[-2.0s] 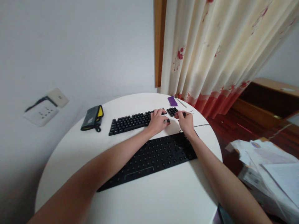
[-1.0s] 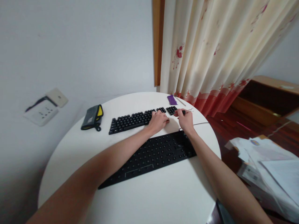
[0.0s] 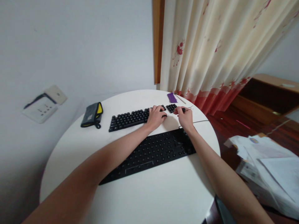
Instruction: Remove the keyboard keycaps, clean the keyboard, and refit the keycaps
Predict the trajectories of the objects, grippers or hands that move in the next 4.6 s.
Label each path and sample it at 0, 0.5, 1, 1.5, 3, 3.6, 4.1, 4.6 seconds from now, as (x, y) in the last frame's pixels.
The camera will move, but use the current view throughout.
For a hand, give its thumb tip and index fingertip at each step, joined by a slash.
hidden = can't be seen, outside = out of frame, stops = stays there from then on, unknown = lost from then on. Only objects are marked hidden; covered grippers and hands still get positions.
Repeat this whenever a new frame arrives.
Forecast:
wire keycap puller: (184, 110) (185, 110) (188, 109) (199, 133) (203, 142) (184, 111) (183, 116) (183, 116)
black keycap: hidden hidden hidden hidden (191, 148) (173, 114) (172, 118) (173, 118)
left hand: (166, 117)/(167, 117) (166, 117)/(167, 110) (166, 117)/(165, 110) (166, 115)/(167, 109) (166, 115)/(169, 112) (172, 118)/(174, 111) (173, 121)/(174, 117) (173, 120)/(174, 118)
right hand: (178, 107)/(175, 110) (179, 106)/(175, 110) (184, 102)/(177, 108) (197, 125)/(194, 132) (197, 135)/(198, 144) (179, 106)/(177, 112) (179, 110)/(174, 114) (178, 111)/(175, 115)

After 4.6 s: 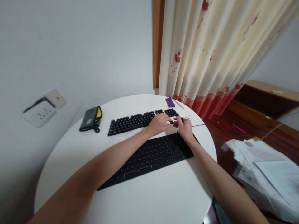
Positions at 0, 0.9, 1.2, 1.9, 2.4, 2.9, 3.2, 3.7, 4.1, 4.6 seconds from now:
wire keycap puller: (181, 121) (186, 119) (187, 119) (187, 118) (189, 118) (189, 118) (189, 118) (205, 133) (208, 140) (205, 143)
black keycap: (171, 123) (166, 118) (166, 118) (166, 118) (163, 118) hidden hidden hidden hidden hidden
left hand: (171, 124)/(172, 123) (168, 119)/(169, 119) (167, 119)/(168, 119) (168, 120)/(168, 119) (161, 110)/(165, 109) (164, 116)/(165, 118) (162, 115)/(165, 116) (161, 112)/(166, 110) stops
right hand: (177, 116)/(174, 120) (183, 113)/(177, 118) (183, 113)/(177, 118) (183, 113)/(177, 118) (187, 111)/(180, 116) (186, 112)/(179, 117) (186, 112)/(179, 117) (197, 129)/(198, 136) (199, 139)/(204, 147) (196, 142)/(201, 149)

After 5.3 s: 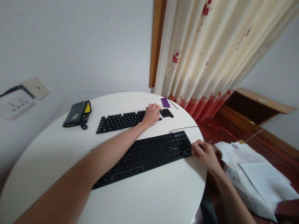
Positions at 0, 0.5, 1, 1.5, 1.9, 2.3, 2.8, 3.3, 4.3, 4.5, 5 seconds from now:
wire keycap puller: (200, 147) (192, 146) (195, 147) (195, 146) (196, 146) (191, 149) (202, 143) (178, 114) (181, 119) (179, 119) (186, 117)
black keycap: hidden hidden hidden hidden hidden (182, 150) (191, 145) (168, 116) (170, 119) (170, 120) (165, 113)
left hand: (158, 112)/(162, 111) (158, 113)/(162, 112) (157, 113)/(161, 112) (158, 113)/(162, 112) (158, 113)/(163, 112) (158, 113)/(163, 112) (159, 113)/(164, 112) (170, 120)/(170, 117) (170, 121)/(172, 120) (170, 122)/(172, 121) (166, 116)/(167, 115)
right hand: (192, 143)/(194, 150) (184, 145)/(188, 152) (188, 145)/(189, 152) (189, 142)/(190, 151) (191, 142)/(190, 151) (185, 148)/(188, 154) (201, 135)/(199, 142) (174, 110)/(172, 116) (177, 114)/(172, 116) (175, 115)/(171, 118) (184, 113)/(179, 116)

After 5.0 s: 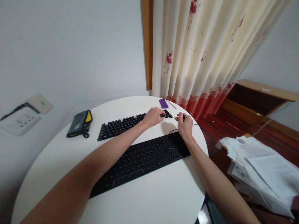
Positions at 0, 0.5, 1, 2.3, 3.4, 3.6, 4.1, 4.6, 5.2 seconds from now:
wire keycap puller: (183, 117) (185, 117) (185, 117) (199, 143) (195, 123) (181, 110) (180, 112) (188, 112) (189, 112)
black keycap: hidden hidden hidden (190, 149) (182, 126) (172, 115) (170, 115) (165, 114) (169, 118)
left hand: (165, 118)/(165, 117) (165, 120)/(165, 119) (166, 119)/(165, 119) (166, 113)/(164, 117) (172, 117)/(173, 117) (173, 117)/(173, 115) (170, 117)/(171, 115) (169, 116)/(169, 114) (171, 120)/(170, 118)
right hand: (181, 113)/(177, 116) (182, 112)/(177, 117) (183, 112)/(177, 116) (191, 141)/(194, 148) (188, 118)/(187, 124) (176, 108)/(175, 113) (175, 108)/(172, 113) (185, 108)/(181, 112) (186, 107)/(181, 111)

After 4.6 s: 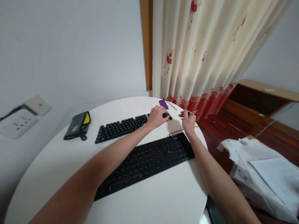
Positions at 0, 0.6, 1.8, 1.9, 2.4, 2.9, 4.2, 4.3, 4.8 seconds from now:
wire keycap puller: (189, 114) (189, 113) (189, 113) (189, 114) (186, 113) (175, 116) (176, 101) (172, 103) (169, 105)
left hand: (169, 117)/(169, 116) (171, 122)/(170, 120) (171, 120)/(170, 113) (171, 119)/(170, 112) (148, 100)/(147, 95) (93, 118)/(95, 114) (82, 130)/(83, 126) stops
right hand: (186, 109)/(181, 113) (186, 109)/(181, 113) (186, 109)/(181, 113) (186, 109)/(181, 113) (182, 113)/(182, 111) (172, 118)/(171, 121) (176, 103)/(176, 105) (173, 105)/(173, 106) (169, 107)/(171, 106)

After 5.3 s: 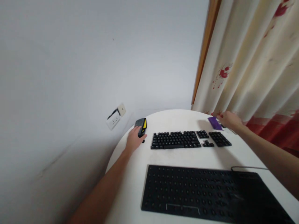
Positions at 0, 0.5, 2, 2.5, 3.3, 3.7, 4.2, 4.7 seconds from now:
gray and yellow cleaning cloth: (141, 127) (138, 129) (182, 167) (185, 164) (177, 178) (175, 168) (172, 168) (172, 191)
black keyboard base: (208, 193) (208, 193) (208, 193) (210, 185) (229, 197) (231, 194) stops
left hand: (144, 135)/(141, 128) (137, 136)/(138, 131) (162, 167)/(165, 165) (154, 171)/(154, 167) (162, 186)/(162, 184) (165, 183)/(163, 179) (167, 181)/(166, 178) (165, 181)/(164, 181)
right hand: (217, 117)/(219, 121) (189, 135)/(188, 140) (185, 159)/(186, 151) (188, 156)/(187, 151) (170, 186)/(173, 171) (179, 175)/(179, 167) (174, 176)/(177, 166) (171, 199)/(172, 188)

